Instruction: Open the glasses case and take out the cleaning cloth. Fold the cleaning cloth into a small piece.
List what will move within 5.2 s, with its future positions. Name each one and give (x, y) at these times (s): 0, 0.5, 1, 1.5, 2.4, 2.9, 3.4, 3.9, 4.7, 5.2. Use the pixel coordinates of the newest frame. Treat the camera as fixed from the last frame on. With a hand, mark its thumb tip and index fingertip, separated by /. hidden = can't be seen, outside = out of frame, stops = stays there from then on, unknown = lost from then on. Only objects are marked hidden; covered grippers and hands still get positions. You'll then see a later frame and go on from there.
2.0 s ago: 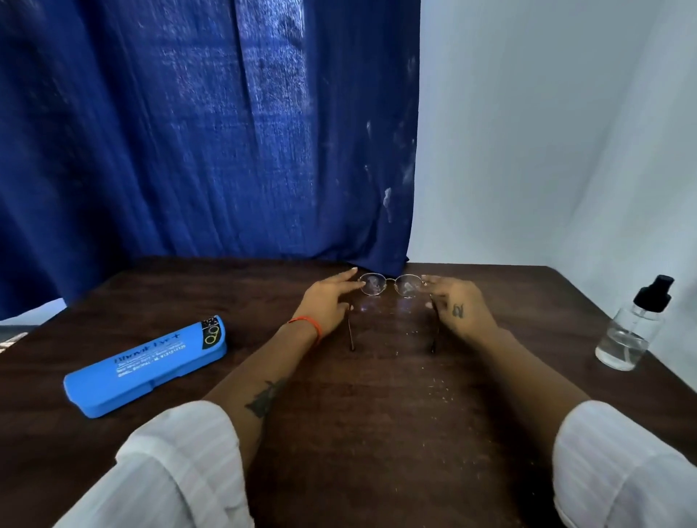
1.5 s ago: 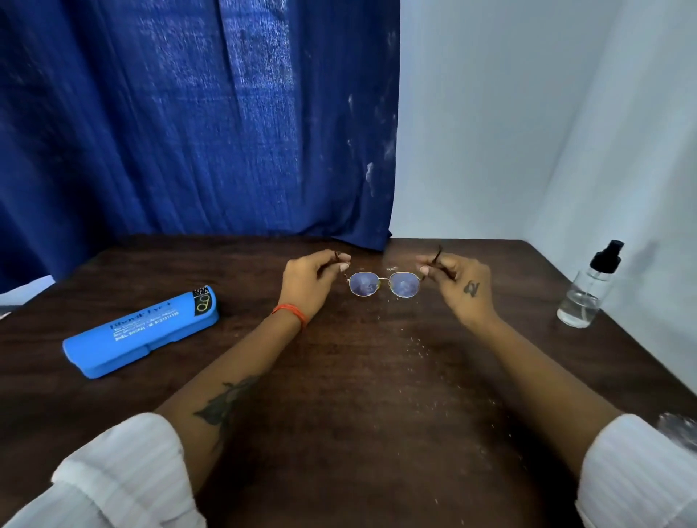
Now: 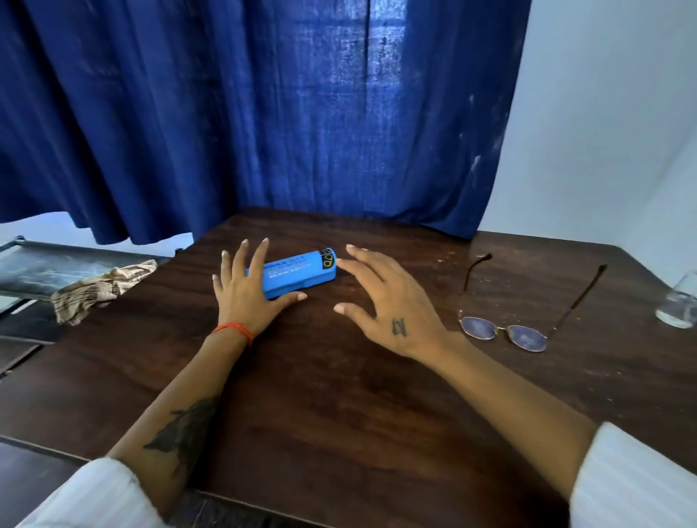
blue plastic glasses case: (292, 273) (302, 280) (343, 315) (347, 311) (345, 313) stops
yellow cleaning cloth: hidden hidden hidden (346, 321) (344, 307) (427, 365) (430, 363) (439, 376) (514, 373) (444, 393)
left hand: (305, 293)/(262, 240) (298, 297)/(271, 254) (334, 341)/(318, 287) (335, 348)/(302, 261) (337, 342)/(311, 272) (384, 325)/(382, 300) (427, 346)/(429, 367) (458, 355)/(454, 336) (496, 336)/(498, 318) (420, 345)/(423, 339)
right hand: (337, 304)/(341, 259) (307, 290)/(299, 257) (356, 327)/(350, 302) (340, 287)/(334, 271) (378, 294)/(374, 295) (418, 340)/(416, 341) (447, 379)/(432, 348) (457, 353)/(440, 312) (547, 354)/(505, 290) (448, 350)/(447, 334)

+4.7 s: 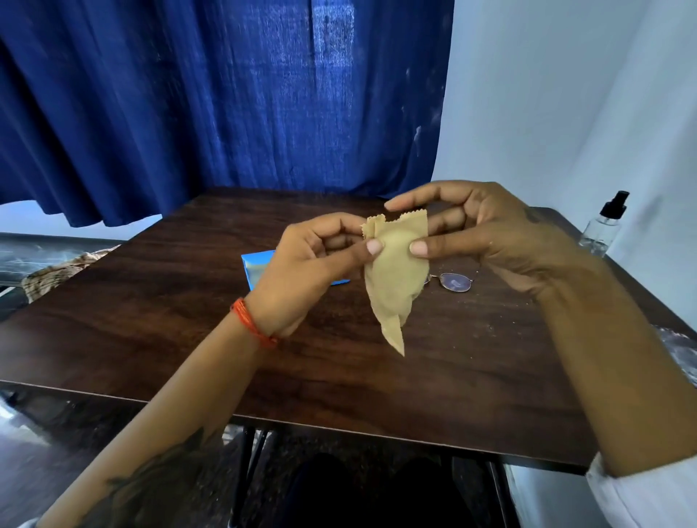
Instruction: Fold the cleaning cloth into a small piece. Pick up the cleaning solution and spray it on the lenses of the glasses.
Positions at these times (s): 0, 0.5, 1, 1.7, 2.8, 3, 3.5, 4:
thin metal-framed glasses: (438, 279) (438, 279) (438, 279) (438, 279) (438, 279) (438, 279) (438, 279) (485, 230)
yellow cleaning cloth: (394, 272) (381, 327) (384, 341) (386, 330) (426, 323) stops
left hand: (381, 246)/(387, 235) (361, 289)/(362, 282) (362, 296)/(366, 295) (355, 315)/(376, 310) (389, 317)/(413, 320) (396, 290)/(405, 273) (409, 271)/(385, 225) (403, 269)/(407, 253)
right hand: (413, 252)/(389, 211) (384, 291)/(383, 277) (401, 293)/(389, 284) (416, 316)/(393, 319) (468, 326)/(436, 323) (473, 318)/(447, 311) (578, 213)/(614, 169) (589, 230)/(619, 200)

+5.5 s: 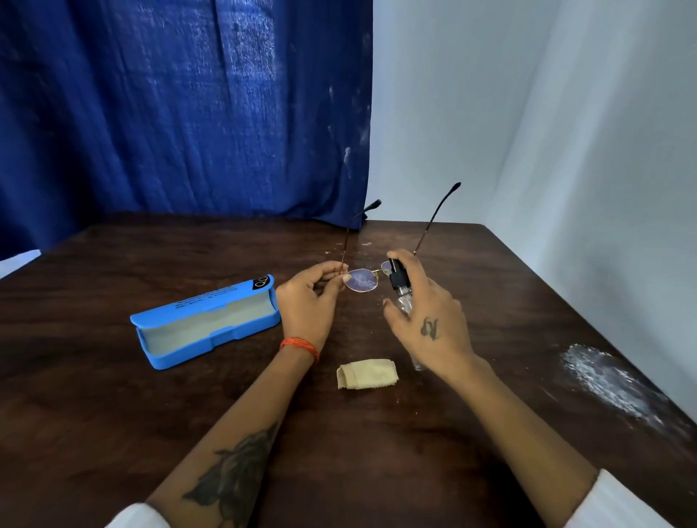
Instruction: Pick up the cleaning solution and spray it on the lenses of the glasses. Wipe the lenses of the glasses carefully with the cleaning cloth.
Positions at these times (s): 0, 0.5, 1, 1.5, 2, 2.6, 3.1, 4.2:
thin metal-framed glasses: (377, 273) (376, 271) (375, 272) (374, 276) (373, 280) stops
yellow cleaning cloth: (367, 375) (367, 375) (367, 375) (367, 375) (367, 375) (376, 334) (354, 291) (354, 286)
clear spray bottle with black cap: (406, 305) (424, 300) (450, 292) (481, 262) (479, 275) stops
left hand: (345, 274)/(340, 260) (342, 273)/(338, 259) (338, 275)/(334, 261) (340, 279)/(335, 262) (339, 282)/(334, 266) stops
right hand: (385, 298)/(392, 248) (402, 290)/(418, 242) (426, 271)/(455, 228) (460, 263)/(506, 220) (424, 275)/(457, 232) (372, 334)/(368, 316) (351, 310)/(345, 284) (353, 304)/(358, 288)

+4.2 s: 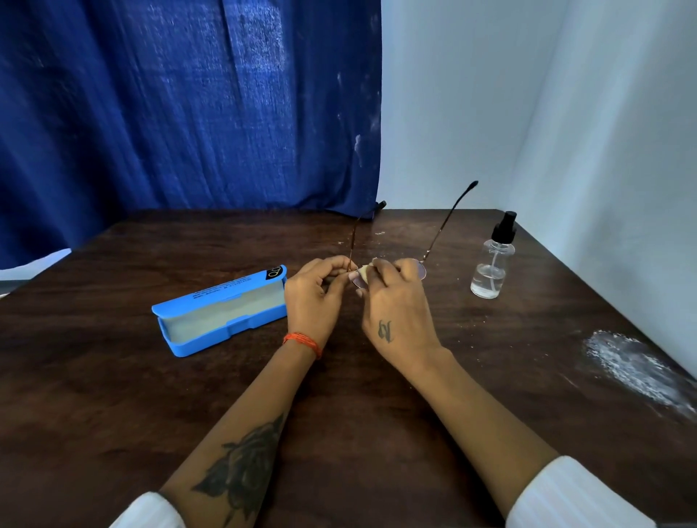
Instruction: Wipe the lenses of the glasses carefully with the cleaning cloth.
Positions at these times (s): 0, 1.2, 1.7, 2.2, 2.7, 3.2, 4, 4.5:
thin metal-framed glasses: (383, 271) (378, 272) (377, 279) (378, 281) (371, 277) (378, 275) (369, 273) (358, 279)
yellow cleaning cloth: (366, 274) (363, 280) (359, 285) (357, 286) (380, 288) (418, 266) (415, 265) (381, 287)
left hand: (348, 274)/(351, 259) (343, 272)/(348, 259) (344, 271)/(347, 259) (344, 271)/(349, 260) (332, 265)/(337, 252) (338, 257)/(339, 244) (370, 276)/(361, 260) (364, 274)/(357, 267)
right hand: (365, 292)/(369, 276) (375, 306)/(367, 281) (371, 304)/(360, 290) (363, 296)/(353, 273) (385, 294)/(374, 283) (410, 265)/(411, 253) (413, 267)/(412, 250) (391, 298)/(378, 289)

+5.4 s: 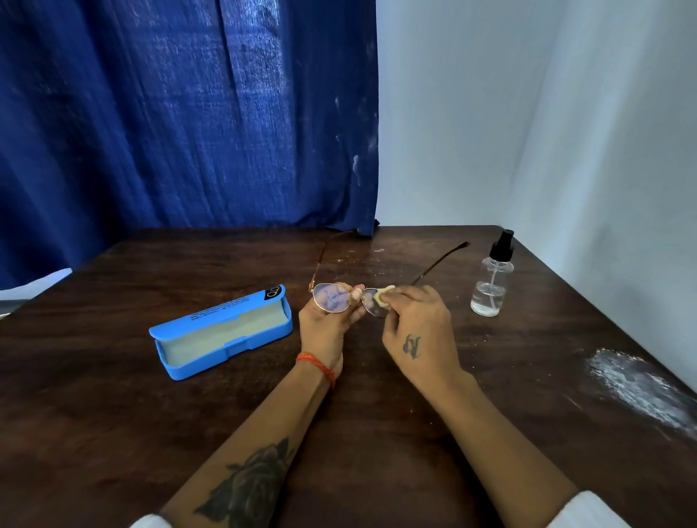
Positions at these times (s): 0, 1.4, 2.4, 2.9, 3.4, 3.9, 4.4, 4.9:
yellow cleaning cloth: (383, 296) (384, 294) (377, 311) (370, 306) (373, 303) (379, 309) (406, 311) (380, 291)
right hand: (396, 320)/(383, 305) (397, 319)/(380, 295) (382, 321)/(369, 301) (381, 326)/(362, 308) (388, 315)/(373, 287) (395, 324)/(376, 303) (405, 304)/(402, 288) (390, 311)/(373, 300)

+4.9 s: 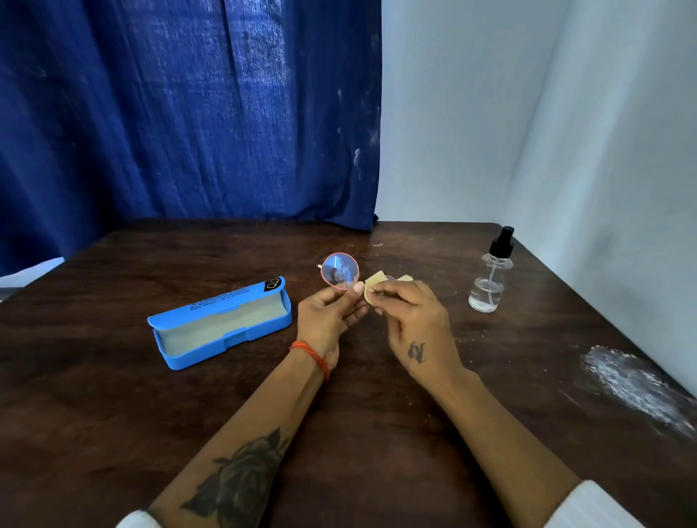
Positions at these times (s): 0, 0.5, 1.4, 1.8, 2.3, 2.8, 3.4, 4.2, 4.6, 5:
yellow cleaning cloth: (380, 284) (378, 279) (377, 289) (396, 277) (385, 301) (378, 282) (403, 270) (364, 279) (348, 262) (358, 279)
left hand: (362, 286)/(366, 283) (362, 288)/(366, 283) (361, 287)/(365, 285) (361, 287)/(366, 283) (360, 286)/(365, 285) (359, 286)/(365, 283) (365, 287)/(367, 286) (372, 298)/(374, 291) stops
right hand: (390, 304)/(373, 293) (395, 302)/(379, 285) (393, 314)/(370, 301) (416, 304)/(396, 281) (404, 327)/(381, 319) (397, 303)/(376, 286) (424, 284)/(409, 265) (388, 290)/(365, 286) (371, 289)/(350, 269) (383, 299)/(361, 294)

